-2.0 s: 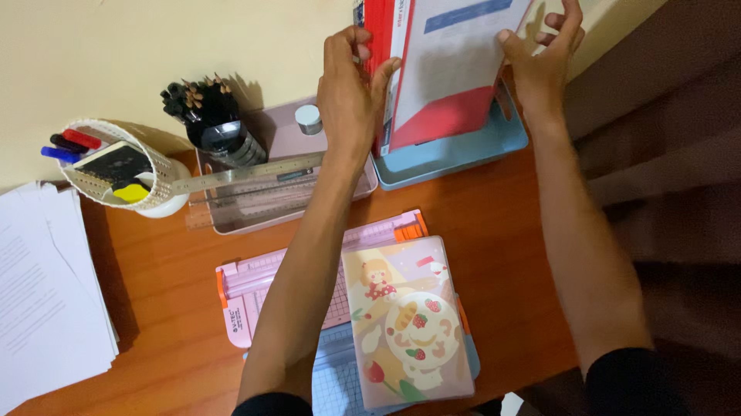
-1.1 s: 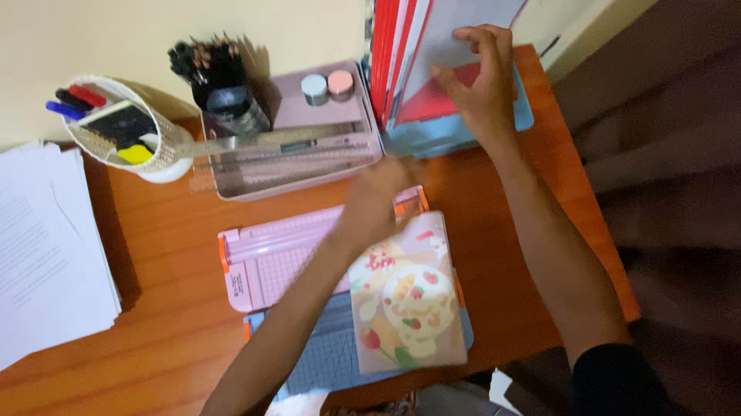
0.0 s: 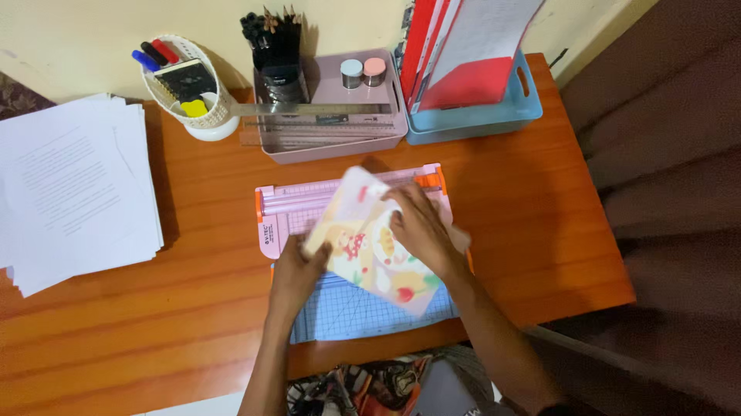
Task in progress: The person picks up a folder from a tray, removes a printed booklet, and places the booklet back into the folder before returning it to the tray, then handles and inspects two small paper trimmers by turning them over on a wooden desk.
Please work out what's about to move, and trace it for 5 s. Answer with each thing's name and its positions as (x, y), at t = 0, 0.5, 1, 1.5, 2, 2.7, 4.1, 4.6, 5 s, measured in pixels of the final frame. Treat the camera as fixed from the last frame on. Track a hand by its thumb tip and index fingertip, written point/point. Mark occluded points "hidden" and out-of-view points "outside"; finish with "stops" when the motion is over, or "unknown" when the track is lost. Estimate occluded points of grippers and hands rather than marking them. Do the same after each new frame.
pastel illustrated booklet: (382, 240) (354, 246) (360, 250) stops
left hand: (327, 244)/(313, 238) (334, 254)/(309, 229) (341, 234)/(327, 206) (371, 236)/(364, 207) (338, 246)/(319, 218) (360, 256)/(354, 225) (359, 286)/(352, 249) (374, 294)/(348, 247) (378, 292)/(362, 251)
right hand: (394, 215)/(385, 196) (348, 225)/(331, 208) (393, 229)/(414, 191) (370, 238)/(374, 208) (365, 240)/(375, 209) (377, 259)/(404, 220) (344, 289)/(360, 245) (391, 294)/(411, 248) (380, 287)/(390, 251)

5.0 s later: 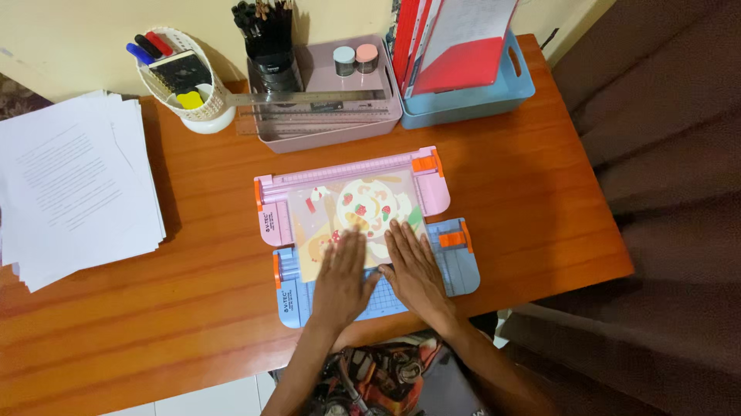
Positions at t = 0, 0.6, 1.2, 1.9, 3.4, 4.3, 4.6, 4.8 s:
pastel illustrated booklet: (358, 223) (358, 223) (361, 221) (353, 225) (348, 217) (368, 200) (367, 223) (366, 227)
left hand: (378, 271)/(360, 232) (354, 272)/(350, 243) (352, 268)/(348, 242) (356, 251)/(346, 241) (319, 221)/(269, 190) (350, 178)/(343, 156) (357, 194)/(352, 172) (358, 200)/(353, 180)
right hand: (380, 267)/(389, 231) (359, 285)/(361, 244) (388, 262)/(386, 235) (384, 245)/(378, 230) (381, 198)/(385, 183) (417, 199)/(412, 193) (414, 218)/(429, 196) (411, 226)/(433, 194)

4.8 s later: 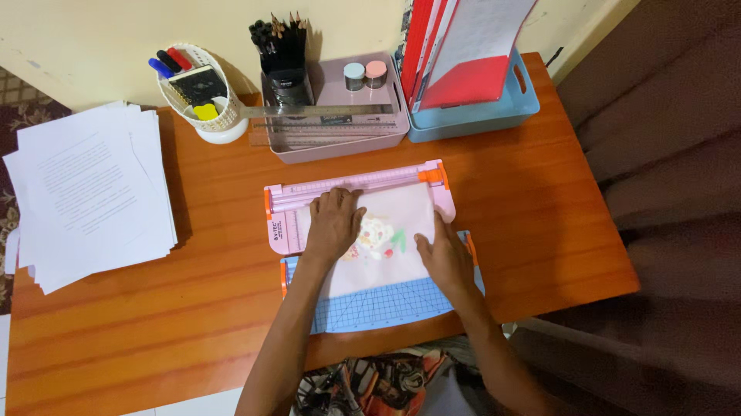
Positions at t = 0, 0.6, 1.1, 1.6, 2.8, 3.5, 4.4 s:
left hand: (364, 212)/(359, 192) (369, 230)/(364, 201) (367, 231)/(363, 201) (340, 231)/(317, 205) (362, 238)/(349, 210) (364, 267)/(324, 227) (385, 281)/(349, 233)
right hand: (415, 239)/(437, 208) (360, 231)/(375, 197) (378, 224)/(386, 193) (377, 228)/(379, 198) (380, 253)/(393, 217) (379, 252)/(389, 220) (391, 265)/(415, 226)

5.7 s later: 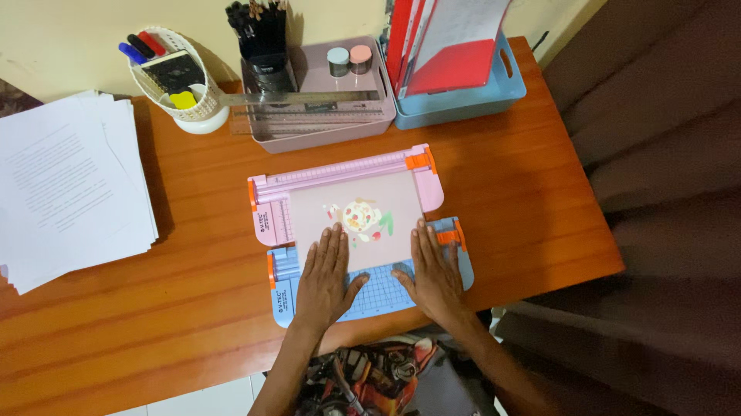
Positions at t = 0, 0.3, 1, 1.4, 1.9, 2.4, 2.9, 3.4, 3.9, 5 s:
pastel illustrated booklet: (358, 223) (358, 223) (358, 223) (358, 223) (358, 223) (361, 225) (350, 217) (357, 197) (365, 188) (346, 189)
left hand: (368, 276)/(342, 233) (398, 281)/(375, 239) (353, 277)/(323, 244) (346, 277)/(314, 243) (352, 281)/(335, 246) (331, 271)/(331, 253) (330, 231)/(342, 214) (335, 209)/(340, 197) (334, 186)/(329, 176) (303, 199)/(240, 172)
right hand: (393, 273)/(415, 228) (393, 273)/(419, 230) (345, 299)/(354, 252) (398, 279)/(417, 237) (401, 276)/(415, 237) (401, 259)/(391, 241) (399, 220)/(386, 200) (413, 206)/(437, 164) (405, 189)/(431, 142) (356, 174)/(357, 161)

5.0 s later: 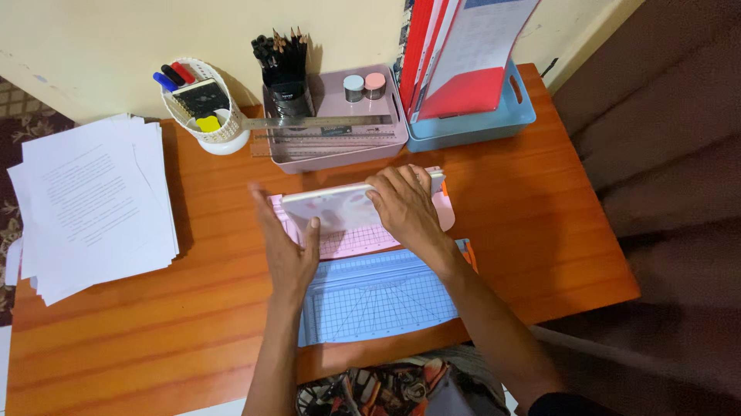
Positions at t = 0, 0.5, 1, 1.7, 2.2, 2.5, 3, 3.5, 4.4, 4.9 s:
pastel illustrated booklet: (357, 208) (371, 150) (468, 56) (457, 56) (454, 81) stops
left hand: (317, 217)/(259, 189) (327, 177)/(284, 155) (421, 71)/(408, 60) (423, 71)/(411, 61) (414, 130)/(407, 121) (360, 280)/(357, 258) (356, 285)/(347, 259) (345, 285)/(349, 257) (363, 264)/(364, 245) (359, 251)/(356, 240)
right hand: (368, 194)/(369, 181) (436, 153)/(441, 136) (504, 56)/(507, 55) (481, 67)/(505, 51) (465, 114)/(476, 101) (426, 267)/(435, 241) (422, 269)/(435, 240) (415, 274)/(416, 249) (371, 290)/(374, 249) (391, 296)/(383, 245)

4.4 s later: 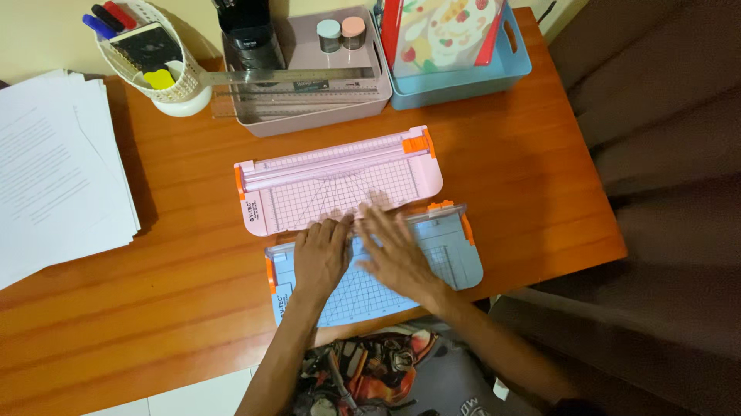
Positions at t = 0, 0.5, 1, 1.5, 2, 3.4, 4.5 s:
left hand: (349, 237)/(348, 216) (344, 223)/(339, 212) (346, 225)/(337, 220) (358, 260)/(356, 217) (311, 292)/(298, 246) (357, 275)/(335, 243) (384, 285)/(374, 251)
right hand: (358, 263)/(359, 220) (379, 268)/(369, 216) (448, 217)/(442, 192) (372, 250)/(371, 200) (372, 249)/(369, 201) (427, 261)/(443, 220) (397, 290)/(405, 245)

